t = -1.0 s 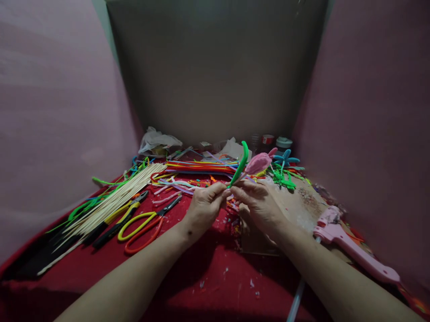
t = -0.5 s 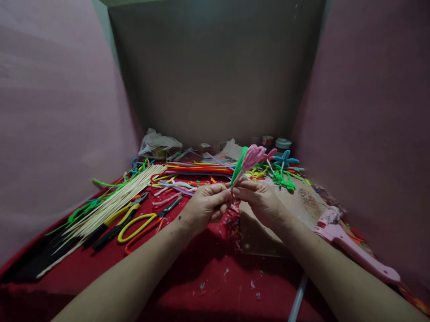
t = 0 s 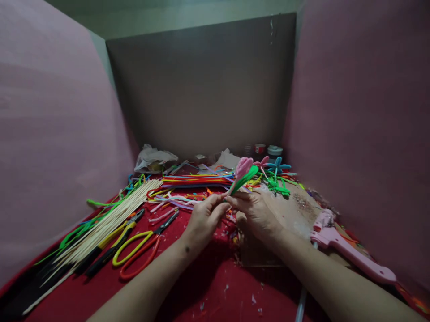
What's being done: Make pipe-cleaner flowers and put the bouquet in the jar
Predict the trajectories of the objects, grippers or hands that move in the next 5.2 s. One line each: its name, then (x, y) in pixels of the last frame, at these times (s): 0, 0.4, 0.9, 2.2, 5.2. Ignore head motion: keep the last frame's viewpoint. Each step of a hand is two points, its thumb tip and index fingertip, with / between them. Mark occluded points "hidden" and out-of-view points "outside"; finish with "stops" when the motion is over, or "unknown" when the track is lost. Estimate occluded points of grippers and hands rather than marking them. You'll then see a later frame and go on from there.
left hand: (229, 204)/(229, 209) (228, 201)/(224, 211) (229, 206)/(228, 210) (225, 205)/(226, 212) (271, 279)/(263, 279)
right hand: (228, 198)/(225, 198) (227, 199)/(222, 203) (229, 202)/(222, 203) (230, 203)/(224, 200) (234, 199)/(240, 208)

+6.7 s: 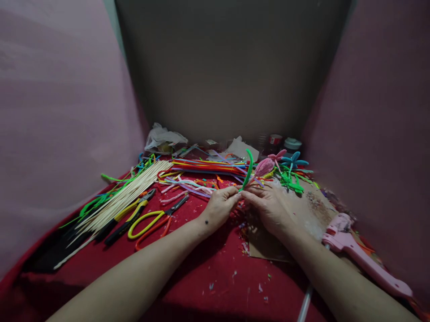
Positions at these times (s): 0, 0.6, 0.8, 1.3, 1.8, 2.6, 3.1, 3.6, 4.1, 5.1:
left hand: (244, 194)/(240, 204) (245, 197)/(241, 206) (245, 199)/(244, 205) (240, 200)/(239, 192) (236, 199)/(240, 203) (247, 196)/(248, 204) (245, 197)/(245, 207) (244, 199)/(244, 207) (247, 203)/(247, 200) (246, 196)/(245, 206)
right hand: (242, 194)/(238, 194) (245, 197)/(243, 193) (245, 198)/(246, 192) (246, 194)/(247, 192) (242, 195)/(238, 193) (245, 194)/(244, 198) (243, 194)/(240, 200) (245, 196)/(238, 193) (245, 192)/(241, 193) (245, 196)/(243, 201)

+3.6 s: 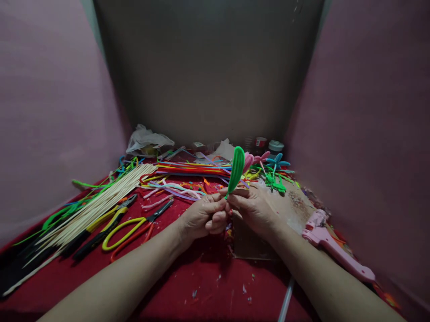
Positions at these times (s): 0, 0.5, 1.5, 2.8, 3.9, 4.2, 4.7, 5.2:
pink pipe-cleaner tulip with green leaf: (236, 174) (237, 177) (232, 178) (234, 174) (238, 177) (238, 176) (240, 178) (244, 184)
left hand: (228, 200)/(229, 209) (232, 205)/(232, 202) (230, 198)/(230, 208) (228, 196)/(225, 205) (228, 198)/(227, 209) (228, 197)/(229, 205) (228, 199)/(231, 208) (225, 202)/(225, 199)
right hand: (229, 198)/(222, 195) (229, 194)/(226, 195) (229, 197)/(227, 203) (227, 196)/(222, 194) (228, 196)/(223, 202) (229, 197)/(222, 197) (228, 199)/(225, 199) unknown

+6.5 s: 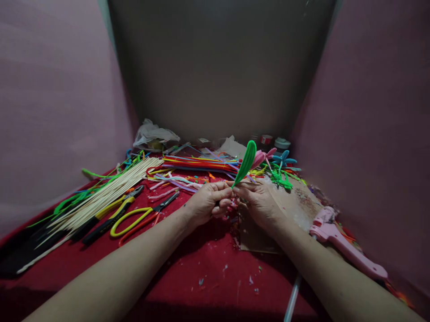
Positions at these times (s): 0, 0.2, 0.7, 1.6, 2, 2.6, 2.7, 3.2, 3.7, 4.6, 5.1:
left hand: (235, 189)/(237, 193) (237, 192)/(232, 198) (236, 196)/(233, 201) (236, 192)/(233, 199) (237, 194)/(233, 200) (240, 197)/(238, 198) (239, 199)/(237, 198) (234, 190)/(234, 197) (233, 192)/(235, 197) (233, 191)/(229, 196) (238, 194)/(237, 197)

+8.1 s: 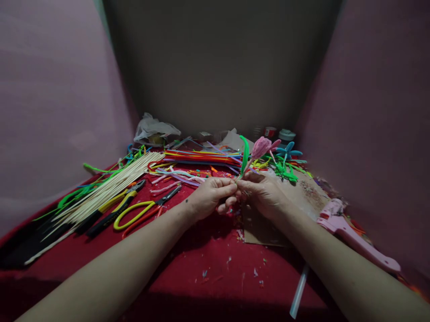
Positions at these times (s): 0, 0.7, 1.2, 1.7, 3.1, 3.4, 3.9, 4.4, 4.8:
left hand: (241, 187)/(239, 197) (235, 184)/(234, 192) (239, 183)/(241, 188) (236, 186)/(235, 195) (235, 188)/(235, 195) (237, 186)/(235, 194) (239, 186)/(238, 194) (241, 187)/(239, 195) (234, 187)/(235, 192)
right hand: (238, 183)/(240, 184) (235, 184)/(233, 184) (237, 184)/(230, 179) (234, 184)/(232, 186) (234, 184)/(236, 189) (236, 184)/(236, 190) (238, 186)/(236, 184) (238, 183)/(237, 181) (236, 182)/(233, 183)

